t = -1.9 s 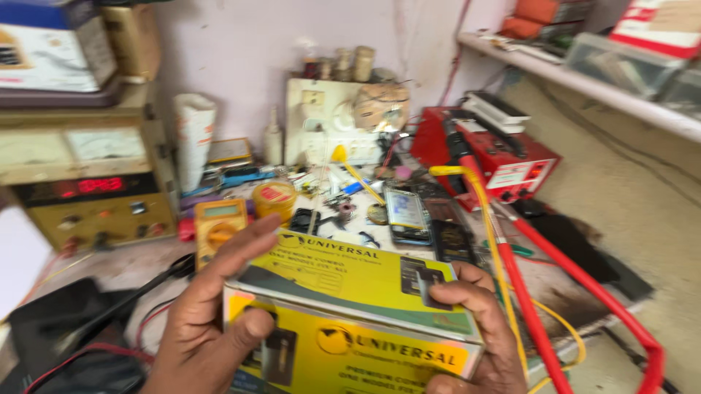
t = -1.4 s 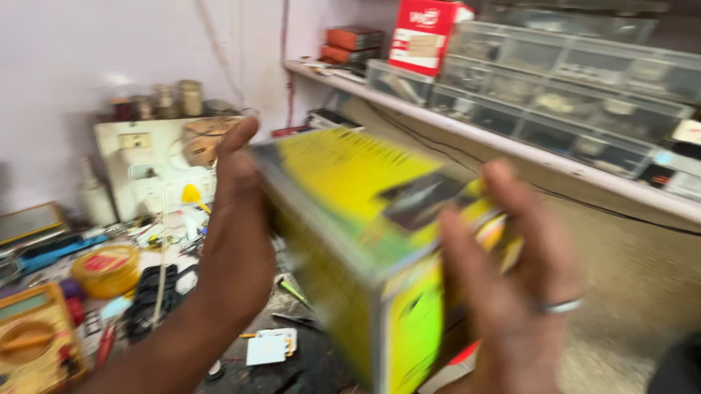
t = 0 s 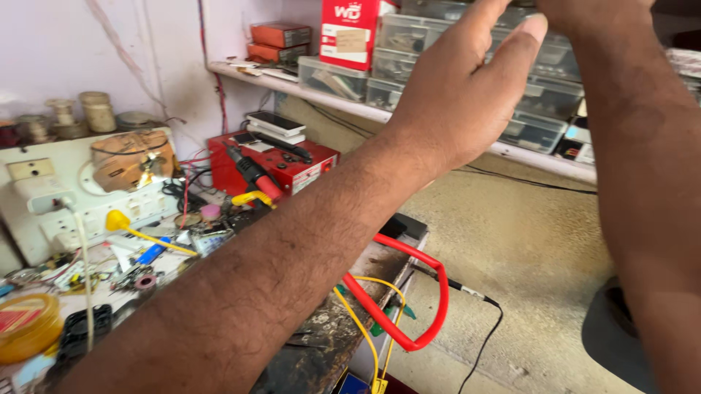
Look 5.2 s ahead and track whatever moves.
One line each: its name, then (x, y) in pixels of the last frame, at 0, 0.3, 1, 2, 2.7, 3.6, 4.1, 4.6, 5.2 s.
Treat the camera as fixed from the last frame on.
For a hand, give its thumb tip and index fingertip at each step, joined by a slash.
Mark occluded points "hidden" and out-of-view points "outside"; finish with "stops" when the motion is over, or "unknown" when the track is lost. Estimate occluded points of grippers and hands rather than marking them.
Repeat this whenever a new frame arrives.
small white-backed LCD with orange ribbon: (220, 375) (220, 375) (220, 375) (204, 387) outside outside outside (212, 337) (209, 324)
small phone circuit board with wired speaker: (242, 363) (242, 363) (242, 363) (242, 363) (232, 377) (258, 381) (244, 377) stops
left hand: (529, 32)/(521, 7) (371, 118)/(369, 82) (161, 332)/(178, 319) outside/(199, 370) outside/(154, 371) outside/(136, 378) outside outside/(165, 382) outside/(169, 379)

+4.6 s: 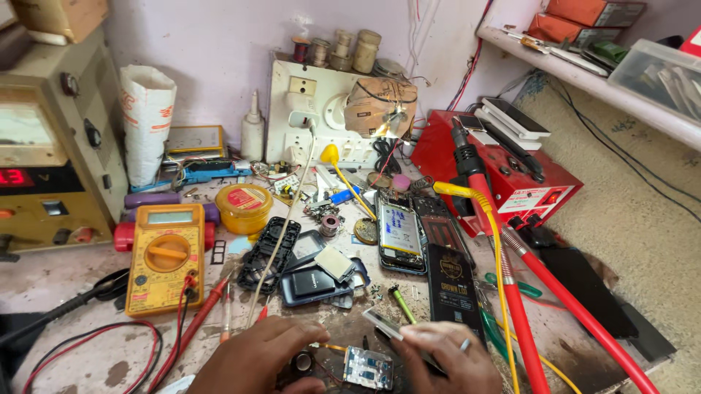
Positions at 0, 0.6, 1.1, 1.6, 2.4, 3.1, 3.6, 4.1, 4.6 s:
small white-backed LCD with orange ribbon: (383, 324) (380, 305) (382, 306) (378, 305) stops
left hand: (321, 384)/(325, 330) (319, 373)/(322, 323) (304, 348)/(319, 321) (304, 351)/(318, 320) (320, 374)/(325, 324) (320, 385)/(328, 357) (318, 388)/(308, 372) (321, 386)/(302, 373) (321, 381)/(304, 368)
right hand: (400, 335)/(407, 329) (403, 323)/(399, 314) (402, 328)/(395, 317) (402, 328)/(394, 317) (409, 326)/(398, 313) (369, 388)/(375, 329) (365, 378)/(379, 330) (363, 381)/(385, 329) (366, 380)/(396, 331)

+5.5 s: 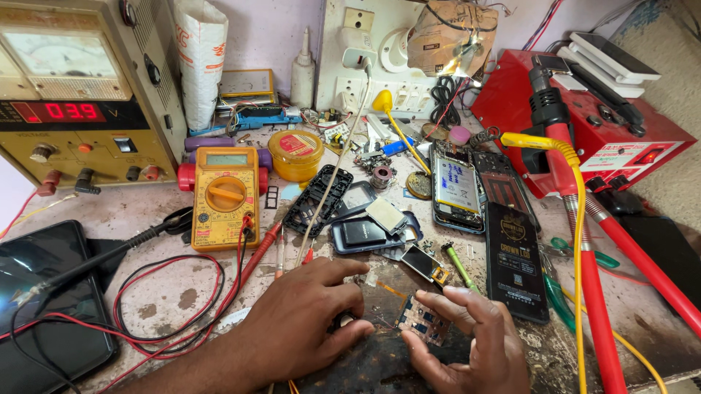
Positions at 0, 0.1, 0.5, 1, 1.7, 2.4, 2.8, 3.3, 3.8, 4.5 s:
left hand: (367, 333)/(349, 318) (367, 333)/(349, 319) (367, 332)/(349, 318) (368, 333)/(350, 318) (356, 305)/(364, 274) (342, 294)/(358, 230) (342, 294)/(360, 232) (342, 294)/(356, 229) (339, 311)/(370, 241) (342, 280)/(334, 202)
right hand: (409, 336)/(454, 291) (410, 336)/(454, 291) (409, 336)/(455, 290) (410, 337)/(456, 291) (412, 337)/(440, 278) (469, 305)/(473, 282) (447, 311)/(445, 283) (448, 311)/(445, 292) (443, 316)/(439, 299) (483, 303)/(499, 282)

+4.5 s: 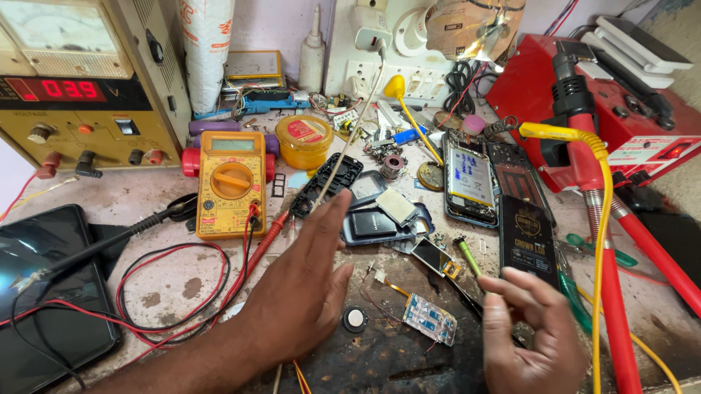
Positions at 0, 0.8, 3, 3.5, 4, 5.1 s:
right hand: (495, 296)/(512, 276) (480, 288)/(490, 272) unknown

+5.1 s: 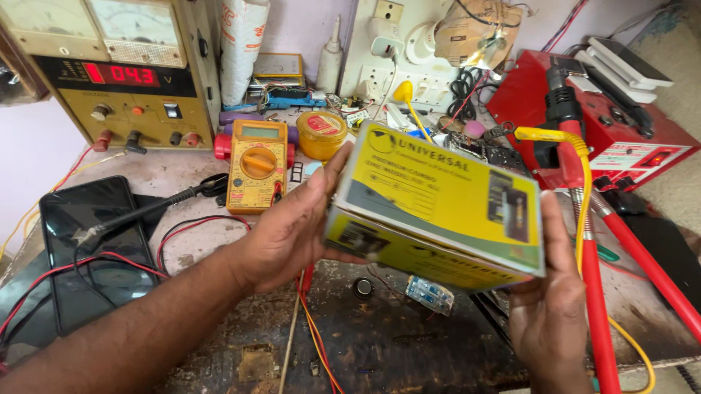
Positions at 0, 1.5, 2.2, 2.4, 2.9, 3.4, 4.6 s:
yellow Universal cardboard box: (436, 213) (408, 209) (403, 210) (402, 217) (408, 223) (407, 221) (394, 198)
white-backed LCD with red print and orange ribbon: hidden (391, 234) (391, 234) (391, 234) (399, 246) (393, 250) (446, 200)
left hand: (325, 172)/(356, 150) (321, 151)/(354, 166) (327, 157)/(352, 178) (324, 155)/(352, 179) (329, 161)/(355, 181) (330, 160)/(358, 177) (309, 144)/(344, 158)
right hand: (538, 251)/(540, 194) (528, 238)/(569, 208) (487, 235)/(491, 211) (475, 243)/(467, 234) (401, 265)/(416, 239) (386, 269)/(390, 247) (466, 208)/(479, 189)

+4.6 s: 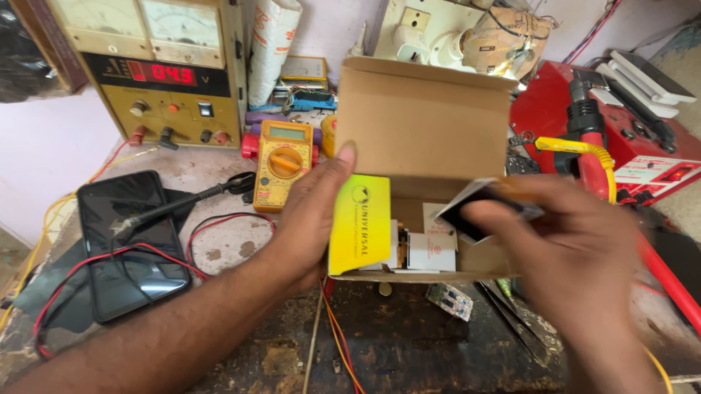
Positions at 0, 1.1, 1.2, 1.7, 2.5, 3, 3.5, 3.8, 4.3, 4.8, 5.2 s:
yellow Universal cardboard box: (422, 208) (435, 209) (437, 211) (439, 238) (478, 250) outside (681, 234) stops
white-backed LCD with red print and orange ribbon: (479, 212) (453, 295) (453, 295) (453, 295) (453, 295) (453, 295) (453, 295) (451, 286) (435, 272) (413, 220) (413, 234)
small phone circuit board with wired speaker: (449, 300) (449, 300) (449, 300) (449, 300) (449, 300) (449, 300) (449, 300) (449, 300) (453, 297) (441, 284) (435, 280)
left hand: (344, 152)/(375, 167) (347, 146)/(383, 162) (354, 151)/(386, 168) (337, 156)/(392, 183) (380, 196)/(395, 171) (430, 304)/(440, 256) (415, 306)/(428, 258) (426, 305)/(443, 265) (420, 309)/(449, 263) (413, 221)/(410, 216) (419, 227)/(417, 227)
right hand: (495, 221)/(508, 204) (566, 249)/(535, 219) (527, 247)/(520, 201) (552, 290)/(554, 180) (523, 337)/(550, 275) outside (648, 285)/(667, 281) (446, 320)/(473, 284) (449, 321)/(470, 278) (448, 316)/(455, 279) (438, 310)/(445, 271)

